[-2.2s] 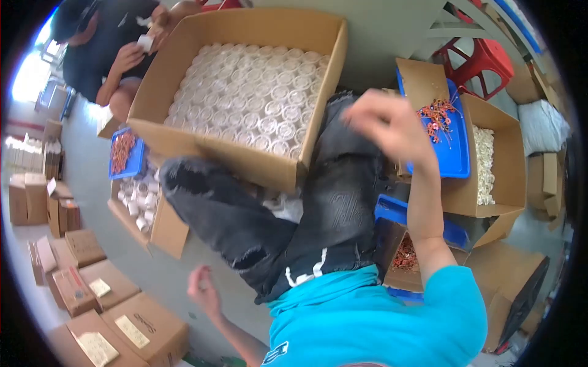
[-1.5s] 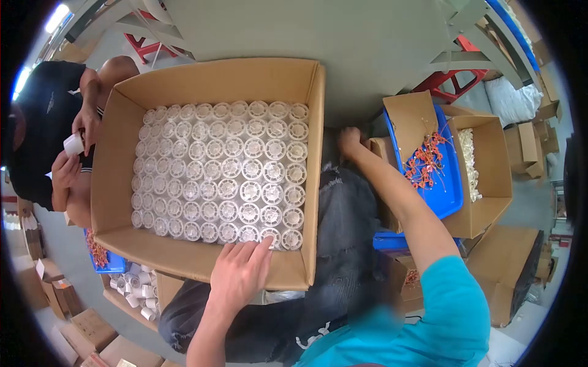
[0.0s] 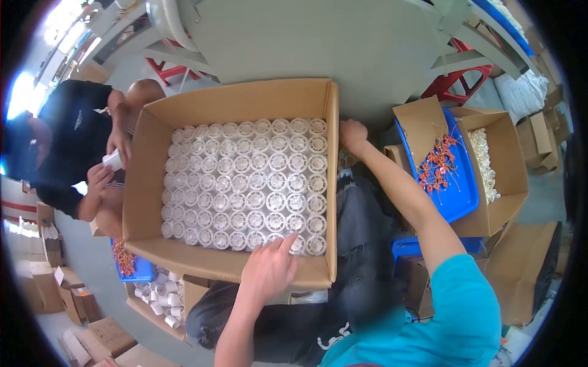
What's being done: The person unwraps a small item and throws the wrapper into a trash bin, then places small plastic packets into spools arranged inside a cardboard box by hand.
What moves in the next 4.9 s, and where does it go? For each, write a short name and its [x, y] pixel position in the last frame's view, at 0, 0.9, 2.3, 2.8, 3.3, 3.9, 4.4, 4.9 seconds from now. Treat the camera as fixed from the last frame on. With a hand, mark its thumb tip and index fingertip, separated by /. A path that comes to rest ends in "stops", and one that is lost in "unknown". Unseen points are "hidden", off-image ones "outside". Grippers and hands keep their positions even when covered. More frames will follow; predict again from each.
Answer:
yellow candy: hidden [332, 340] [325, 345] [314, 356] [321, 354] [329, 358] [321, 346] [320, 354]
clear and silver candy wrapper: hidden [338, 336] [328, 340] [318, 351] [331, 351] [339, 355] [330, 340] [334, 345]
left hand: [295, 256]/[293, 236] [325, 345]/[323, 344] [331, 346]/[327, 336] [305, 358]/[324, 355] [309, 357]/[323, 357] [316, 362]/[326, 364] [323, 349]/[321, 337] [321, 344]/[329, 347]
right hand: [346, 131]/[346, 130] [351, 331]/[349, 335] [333, 343]/[332, 340] [331, 351]/[330, 351] [333, 348]/[325, 344] [333, 350]/[335, 348] [336, 345]/[323, 329] [343, 344]/[322, 338]

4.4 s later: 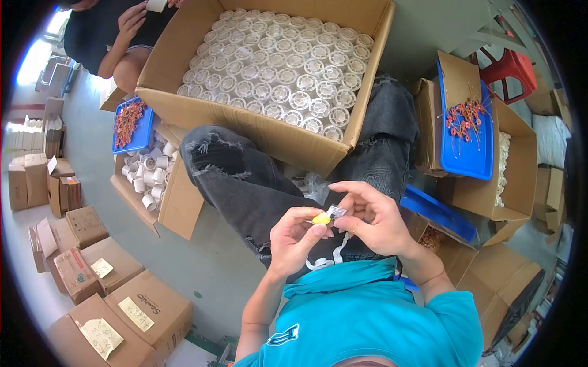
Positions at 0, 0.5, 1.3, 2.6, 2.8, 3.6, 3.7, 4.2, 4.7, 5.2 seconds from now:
yellow candy: [321, 219] [312, 239] hidden hidden [251, 177] [385, 238] [458, 238] hidden hidden hidden
clear and silver candy wrapper: [334, 214] [335, 225] [322, 219] [309, 208] [308, 212] [369, 248] [446, 251] hidden hidden hidden
left hand: [321, 227]/[321, 212] [318, 222]/[325, 231] [316, 225]/[317, 228] [304, 210]/[307, 213] [303, 216]/[304, 218] [357, 235]/[369, 229] [389, 236]/[396, 217] [387, 204]/[387, 190] [369, 142]/[377, 112] [362, 129]/[370, 113]
right hand: [340, 220]/[332, 190] [347, 228]/[328, 201] [335, 211]/[328, 204] [292, 162]/[293, 160] [254, 180]/[253, 175] [387, 245]/[387, 235] [454, 247]/[460, 239] [523, 320]/[523, 323] [443, 112]/[443, 97] [392, 72]/[394, 72]

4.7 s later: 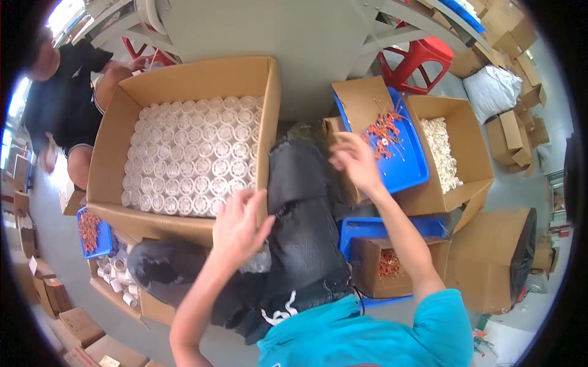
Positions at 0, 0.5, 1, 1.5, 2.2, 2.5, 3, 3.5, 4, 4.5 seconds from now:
yellow candy: hidden hidden hidden hidden hidden hidden hidden [287, 280] [276, 295] [276, 291]
clear and silver candy wrapper: hidden hidden hidden hidden hidden hidden hidden [289, 284] [272, 296] [273, 291]
left hand: [266, 219]/[262, 193] [261, 207]/[264, 189] [259, 208]/[265, 190] [259, 206]/[265, 192] [262, 212]/[265, 194] [262, 211]/[265, 194] [266, 212]/[261, 183] [291, 290]/[286, 286] [255, 295]/[266, 316] [268, 304]/[272, 308]
right hand: [339, 152]/[336, 138] [301, 119]/[304, 117] [305, 138]/[306, 136] [307, 141]/[310, 140] [296, 125]/[299, 123] [305, 124]/[305, 123] [285, 112]/[284, 108] [292, 285]/[290, 281] [277, 292]/[274, 292] [277, 286]/[275, 285]

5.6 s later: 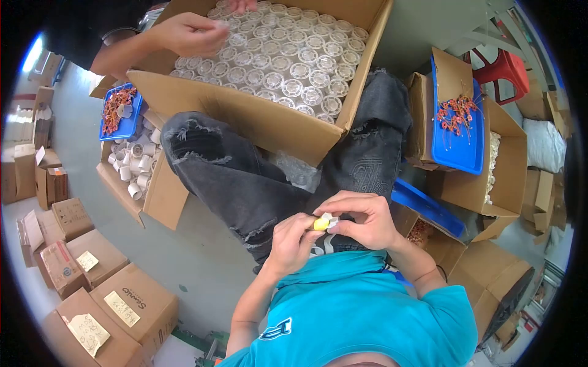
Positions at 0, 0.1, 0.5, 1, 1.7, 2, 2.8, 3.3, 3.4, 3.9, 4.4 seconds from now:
yellow candy: [321, 224] [319, 224] [325, 242] [360, 333] [347, 336] [342, 337] hidden hidden hidden hidden hidden
clear and silver candy wrapper: [329, 221] [329, 221] [335, 240] [364, 336] [358, 334] [379, 207] hidden hidden hidden hidden hidden
left hand: [326, 231]/[318, 225] [322, 231]/[313, 225] [320, 243]/[315, 239] [345, 324]/[351, 298] [335, 318]/[346, 309] [346, 232]/[340, 190] [324, 146]/[322, 122] [321, 146]/[321, 126] [327, 150]/[325, 126] [296, 64]/[294, 51] [344, 79]/[349, 68]
right hand: [330, 226]/[323, 209] [332, 226]/[325, 208] [344, 240]/[334, 222] [391, 322]/[408, 309] [381, 316]/[404, 308] [410, 209]/[415, 197] unknown

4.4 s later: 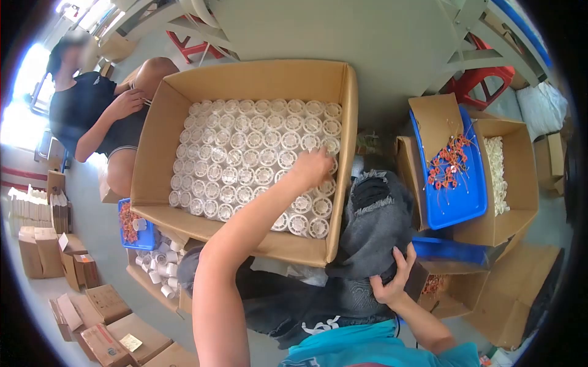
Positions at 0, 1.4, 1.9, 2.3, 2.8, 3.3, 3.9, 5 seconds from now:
bunch of clear plastic packets: hidden hidden hidden hidden [344, 190] [320, 187] [313, 145] [322, 145]
left hand: [326, 177]/[328, 162] [286, 168]/[286, 158] [293, 189]/[296, 183] [296, 191]/[301, 186] [298, 186]/[301, 183] [294, 178]/[302, 172] [306, 188]/[303, 180] [296, 210]/[300, 203]
right hand: [376, 276]/[395, 250] [307, 167]/[309, 165] [323, 195]/[318, 187] [325, 197]/[322, 193] [325, 192]/[324, 185] [311, 180]/[314, 178] [318, 146]/[318, 136] [316, 131]/[322, 123]

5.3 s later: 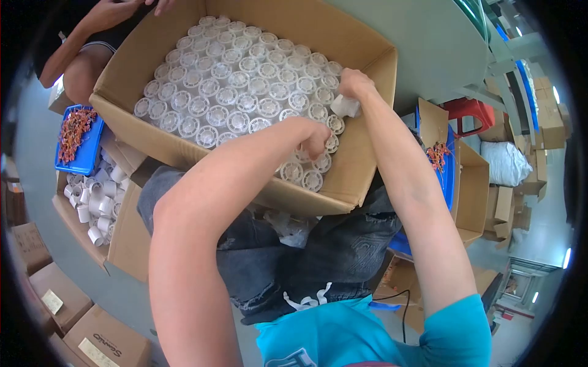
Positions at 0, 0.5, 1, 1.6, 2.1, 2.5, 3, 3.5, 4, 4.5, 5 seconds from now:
bunch of clear plastic packets: [343, 103] [344, 96] [342, 102] [346, 81] [334, 87] [336, 87] [334, 76] [339, 93] [340, 74] [324, 93] [321, 60]
bunch of clear plastic packets: [305, 158] [312, 131] [312, 131] [311, 129] [323, 113] [327, 124] [326, 123] [321, 111] [324, 112] [321, 111] [305, 83]
left hand: [312, 155]/[311, 152] [331, 112]/[330, 105] [320, 122]/[321, 111] [326, 116]/[323, 113] [331, 89]/[326, 84] [328, 105]/[325, 97] [330, 101]/[326, 95] [326, 88]/[326, 80] [327, 89]/[326, 83] [325, 80]/[326, 73] [301, 59]/[294, 57]
right hand: [349, 87]/[348, 83] [352, 74]/[352, 72] [347, 87]/[347, 81] [353, 61]/[357, 59] [335, 71]/[339, 65] [337, 70]/[338, 67] [345, 58]/[346, 57] [346, 75]/[348, 72] [350, 55]/[352, 56] [323, 64]/[321, 63] [328, 37]/[325, 34]

